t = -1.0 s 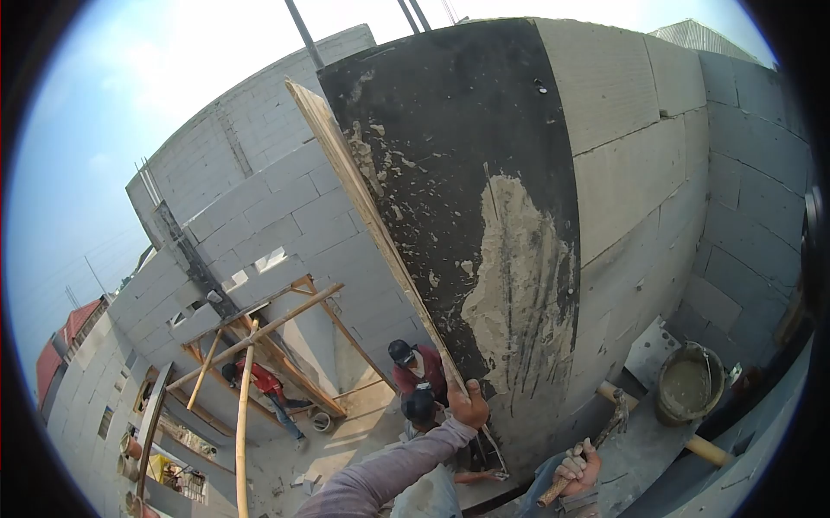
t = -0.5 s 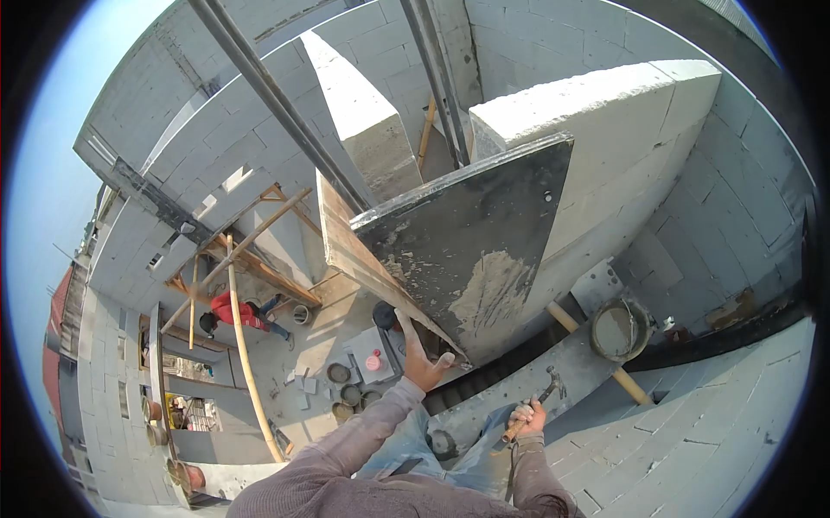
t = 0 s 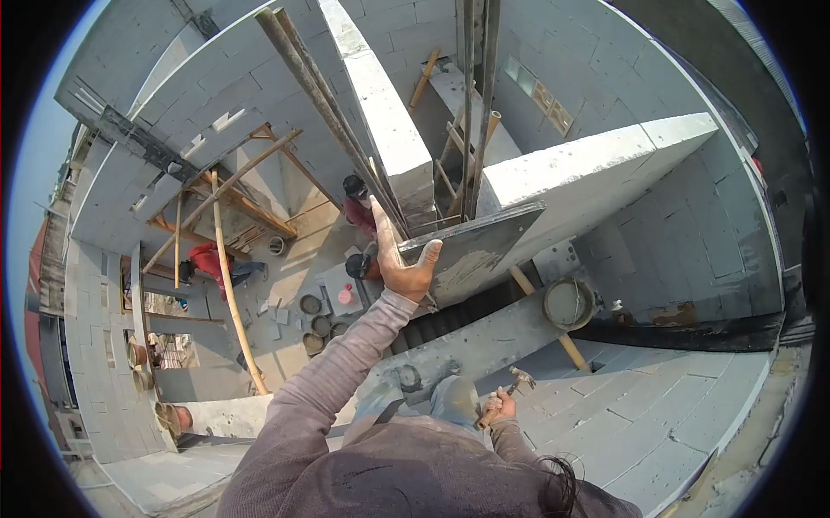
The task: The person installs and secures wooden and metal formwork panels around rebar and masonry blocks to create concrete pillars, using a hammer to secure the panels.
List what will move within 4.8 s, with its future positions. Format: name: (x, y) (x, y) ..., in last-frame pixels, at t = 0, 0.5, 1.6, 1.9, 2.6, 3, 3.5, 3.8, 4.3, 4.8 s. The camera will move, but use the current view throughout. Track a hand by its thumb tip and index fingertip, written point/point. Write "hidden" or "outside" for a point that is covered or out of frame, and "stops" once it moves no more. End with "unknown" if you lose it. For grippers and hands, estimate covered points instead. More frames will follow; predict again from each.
claw hammer with wooden handle: (506, 395) (513, 378) (508, 381) (508, 377) (510, 369) (505, 371) (510, 385) (504, 403) (462, 422) (464, 417)
left hand: (442, 241)/(378, 201) (438, 242)/(381, 201) (441, 246)/(379, 201) (439, 245)/(377, 203) (437, 250)/(376, 203) (443, 246)/(379, 200) (437, 251)/(369, 205) (427, 248)/(361, 209) (430, 246)/(363, 204) (431, 247)/(372, 202)
right hand: (500, 387)/(496, 394) (505, 374)/(502, 384) (496, 381)/(497, 390) (496, 377)/(496, 387) (499, 370)/(500, 379) (494, 375)/(495, 382) (500, 388)/(501, 395) (495, 410)/(496, 416) (456, 436)/(467, 441) (452, 431)/(459, 438)

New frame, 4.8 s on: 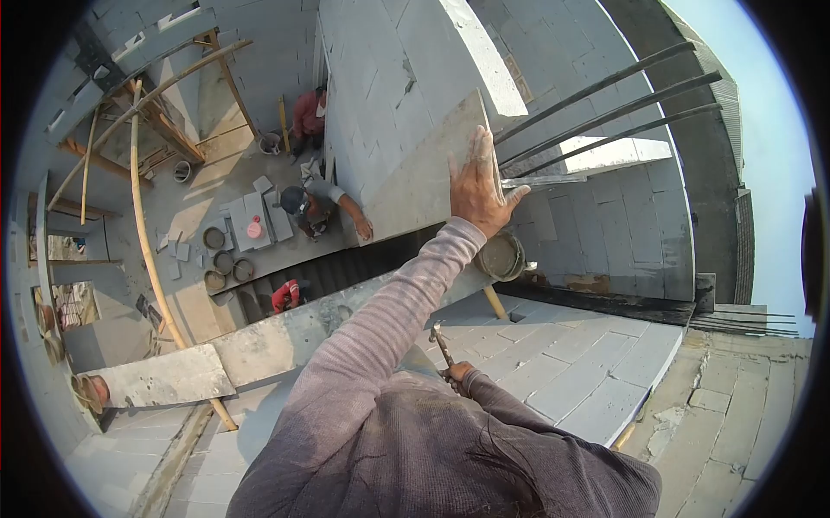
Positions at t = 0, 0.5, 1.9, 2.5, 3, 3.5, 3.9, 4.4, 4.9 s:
claw hammer with wooden handle: (447, 356) (442, 343) (481, 299) (491, 312) (432, 289) (414, 276) (412, 279) (408, 281) (419, 310)
small metal nail: hidden hidden hidden hidden hidden hidden (366, 242) (362, 248) (426, 276)
left hand: (529, 192)/(486, 134) (533, 193)/(488, 135) (538, 165)/(521, 97) (544, 163)/(498, 101) (361, 268)/(354, 266) (353, 240)/(362, 245) (362, 239)/(365, 239) (361, 250)/(363, 253) (427, 277)/(424, 277)
right hand: (437, 371)/(445, 378) (436, 364)/(444, 371) (480, 316)/(485, 319) (481, 319)/(487, 321) (436, 304)/(447, 303) (420, 287)/(427, 284) (418, 288)/(425, 285) (420, 291)/(425, 287) (430, 326)/(434, 323)

